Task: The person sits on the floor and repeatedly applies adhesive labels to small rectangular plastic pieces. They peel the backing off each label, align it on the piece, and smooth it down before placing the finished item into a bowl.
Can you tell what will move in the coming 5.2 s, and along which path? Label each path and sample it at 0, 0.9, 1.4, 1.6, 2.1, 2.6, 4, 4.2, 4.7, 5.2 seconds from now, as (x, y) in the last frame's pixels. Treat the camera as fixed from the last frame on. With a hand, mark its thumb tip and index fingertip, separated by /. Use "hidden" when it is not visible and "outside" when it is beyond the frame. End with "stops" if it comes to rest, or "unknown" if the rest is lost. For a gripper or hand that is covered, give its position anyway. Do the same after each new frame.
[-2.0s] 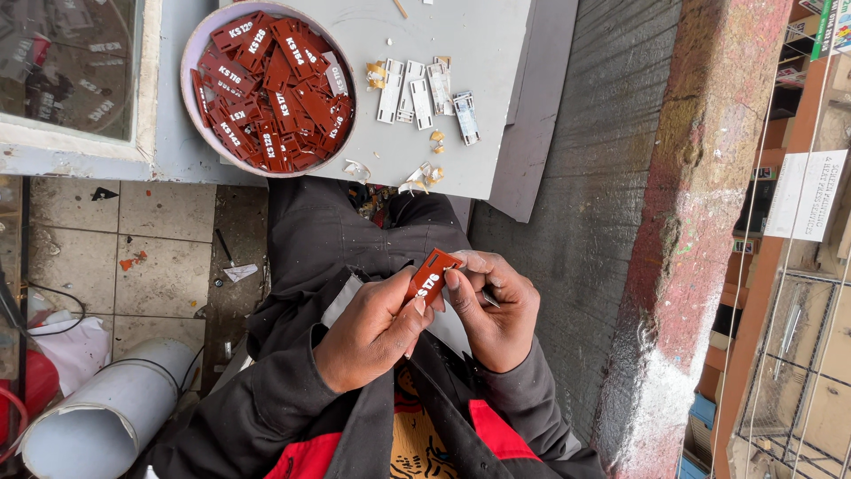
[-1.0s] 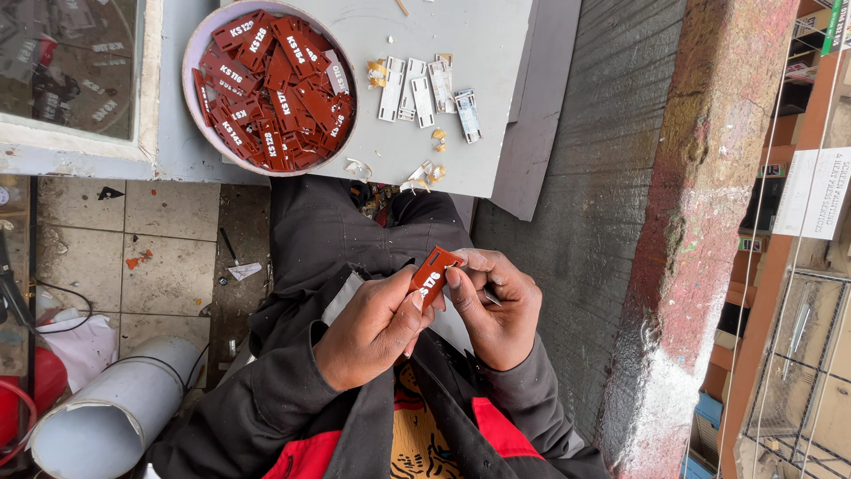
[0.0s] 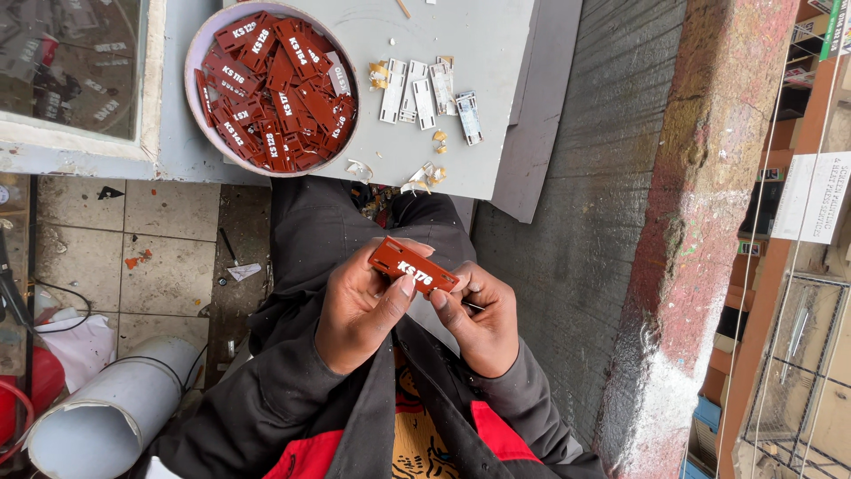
left hand: (409, 276)/(422, 249) (414, 287)/(433, 263) (416, 290)/(431, 263) (421, 285)/(439, 263) (424, 282)/(443, 264) (422, 287)/(441, 269) (404, 275)/(434, 266) (401, 281)/(430, 270) (405, 291)/(437, 272) (391, 279)/(434, 267)
right hand: (433, 289)/(441, 298) (423, 291)/(439, 309) (426, 293)/(440, 310) (428, 292)/(440, 307) (426, 289)/(438, 304) (427, 294)/(442, 313) (430, 301)/(450, 319) stops

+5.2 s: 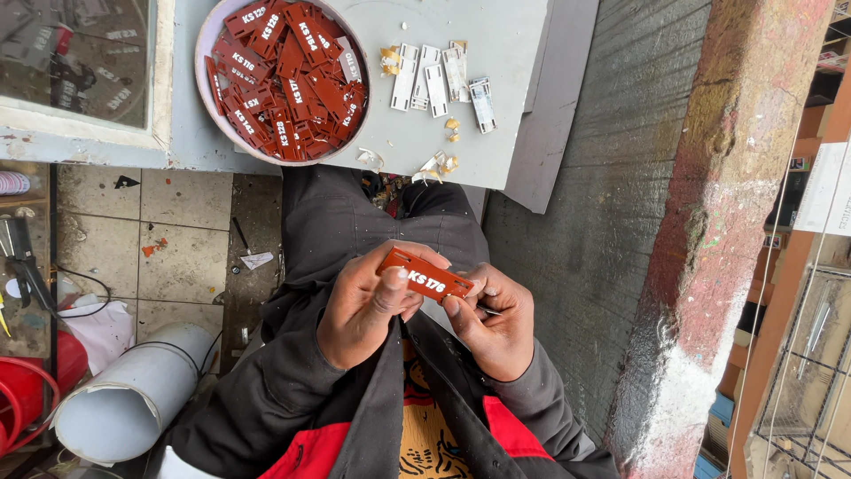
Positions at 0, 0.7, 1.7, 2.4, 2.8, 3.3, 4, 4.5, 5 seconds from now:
red plastic tag marked KS 176: (424, 277) (412, 231) (374, 192) (259, 39) stops
plastic tag marked KS 131: (436, 90) (436, 90) (436, 90) (436, 90) (436, 90) (436, 90) (442, 94) (422, 212) (415, 214)
left hand: (398, 273)/(442, 261) (384, 240)/(392, 234) (353, 209)/(357, 187) (309, 193)/(324, 192) (341, 208)/(346, 201) (345, 210)/(353, 203) (345, 214)/(354, 205) (413, 213)/(411, 207) (411, 215)/(414, 202)
right hand: (443, 295)/(460, 312) (501, 257)/(484, 237) (431, 234)/(414, 219) (464, 144)/(471, 139) (479, 128)/(500, 121) (480, 125)/(499, 120) (431, 120)/(451, 107) (417, 233)/(432, 206) (469, 232)/(463, 196)

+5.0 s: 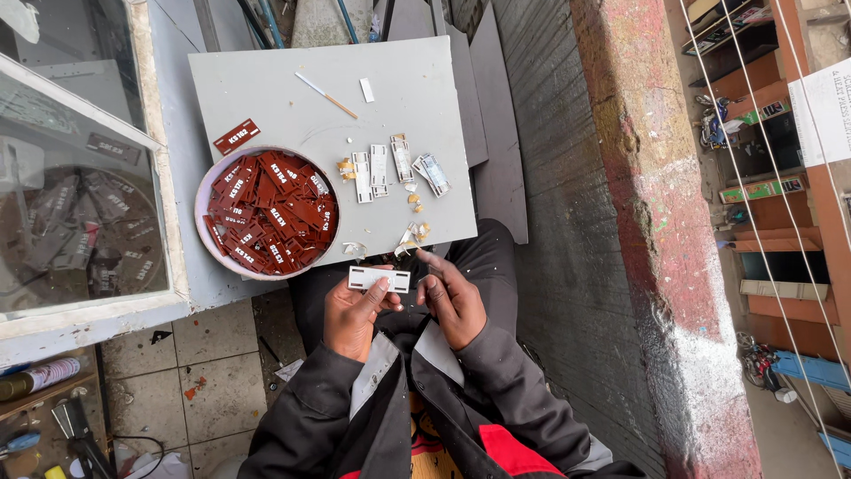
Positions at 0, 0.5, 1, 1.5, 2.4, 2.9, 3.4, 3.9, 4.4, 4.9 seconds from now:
plastic tag marked KS 131: (379, 279) (381, 264) (383, 270) (379, 275) (383, 295) (383, 294) (384, 297) stops
left hand: (386, 281)/(387, 269) (392, 262)/(399, 246) (403, 268)/(407, 259) (399, 271)/(403, 261) (410, 295)/(414, 287) stops
right hand: (436, 279)/(422, 252) (422, 261)/(405, 263) (428, 264)/(420, 265) (426, 267)/(417, 276) (434, 290)/(427, 302) (434, 289)/(427, 301) (434, 288)/(424, 302) (433, 294)/(424, 307) stops

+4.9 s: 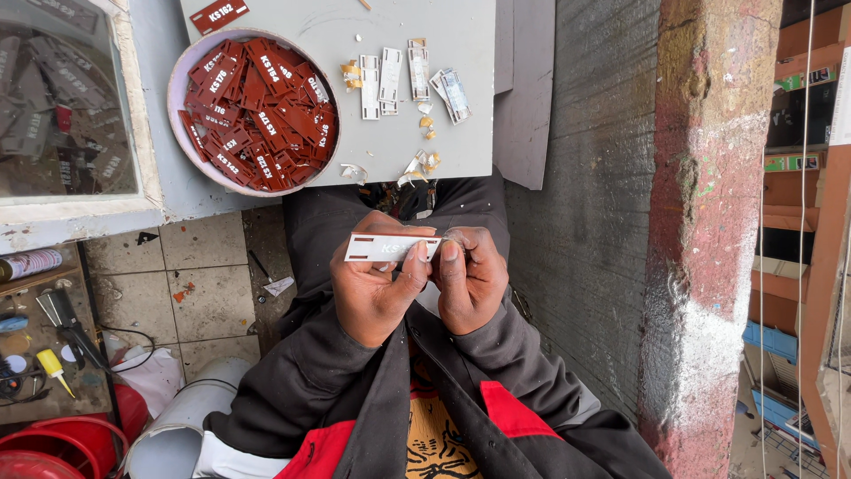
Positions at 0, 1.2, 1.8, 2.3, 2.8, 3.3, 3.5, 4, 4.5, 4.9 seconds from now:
plastic tag marked KS 131: (394, 249) (389, 255) (389, 257) (395, 258) (395, 255) (403, 250) (412, 263) (404, 242) (397, 235) (393, 230)
left hand: (420, 243)/(430, 229) (418, 246)/(423, 237) (418, 251)/(428, 245) (420, 251)/(430, 242) (421, 248)/(433, 240) (417, 247)/(431, 208) (423, 265)/(442, 235) (411, 240)/(432, 204) (341, 228)/(429, 191) (346, 214)/(420, 189)
right hand: (450, 246)/(437, 255) (454, 246)/(441, 252) (439, 247)/(430, 262) (445, 244)/(439, 258) (446, 244)/(440, 257) (440, 246)/(444, 254) (450, 238)/(451, 249) (427, 260)/(428, 262) (435, 233)/(429, 212) (420, 250)/(422, 250)

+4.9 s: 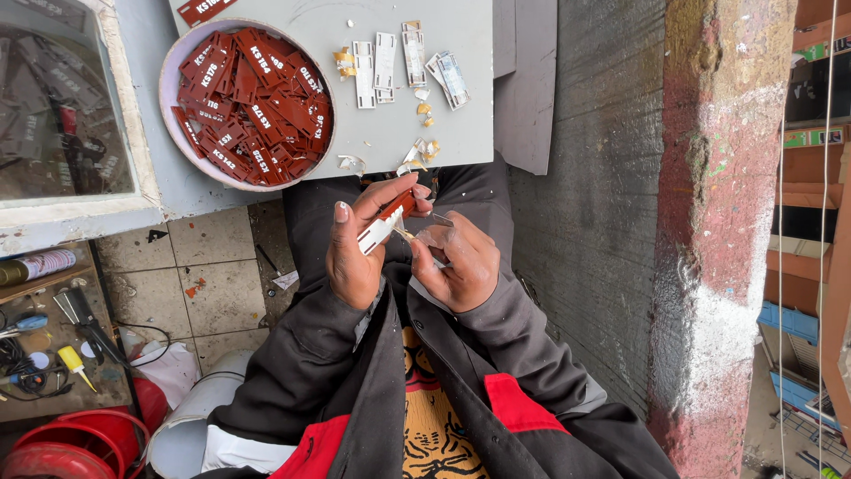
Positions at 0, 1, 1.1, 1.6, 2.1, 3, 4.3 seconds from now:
plastic tag marked KS 131: (386, 222) (382, 224) (393, 232) (400, 233) (381, 231) (394, 237) (393, 242)
small metal blade: (440, 220) (476, 216) (453, 218) (448, 231) (546, 202) (463, 223) (482, 229)
white backing film strip: (382, 233) (374, 235) (383, 243) (394, 246) (469, 204) hidden hidden
left hand: (336, 207)/(412, 179) (326, 201)/(418, 182) (328, 215)/(430, 193) (339, 199)/(436, 204) (314, 196)/(422, 202) (330, 200)/(433, 207) (329, 200)/(432, 205)
right hand: (414, 242)/(417, 242) (415, 239)/(423, 220) (389, 249)/(397, 228) (402, 250)/(404, 242) (473, 205)/(493, 211) (418, 227)/(420, 230) (428, 231)/(428, 220)

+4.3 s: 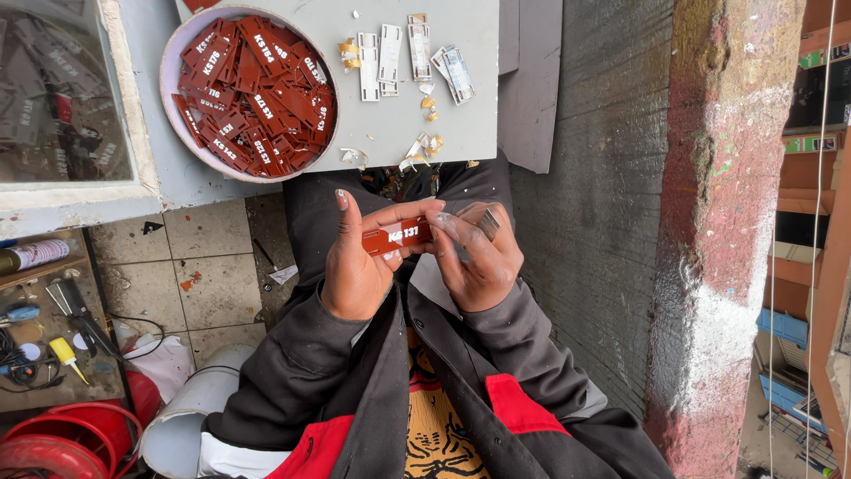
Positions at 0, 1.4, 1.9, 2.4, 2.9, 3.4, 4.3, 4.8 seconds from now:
small metal blade: (488, 224) (446, 244) (439, 253) (435, 258) (443, 252) (458, 263) (474, 262) (466, 268)
left hand: (334, 192)/(436, 199) (330, 192)/(435, 202) (332, 194)/(429, 217) (333, 196)/(427, 222) (332, 192)/(427, 215) (327, 194)/(428, 211) (385, 238)/(437, 200) (385, 239)/(439, 206)
right hand: (434, 225)/(434, 214) (397, 246)/(396, 236) (392, 254)/(397, 245) (391, 255)/(395, 248) (391, 254)/(402, 248) (402, 263)/(409, 253) (420, 248)/(423, 237) (419, 244)/(417, 243)

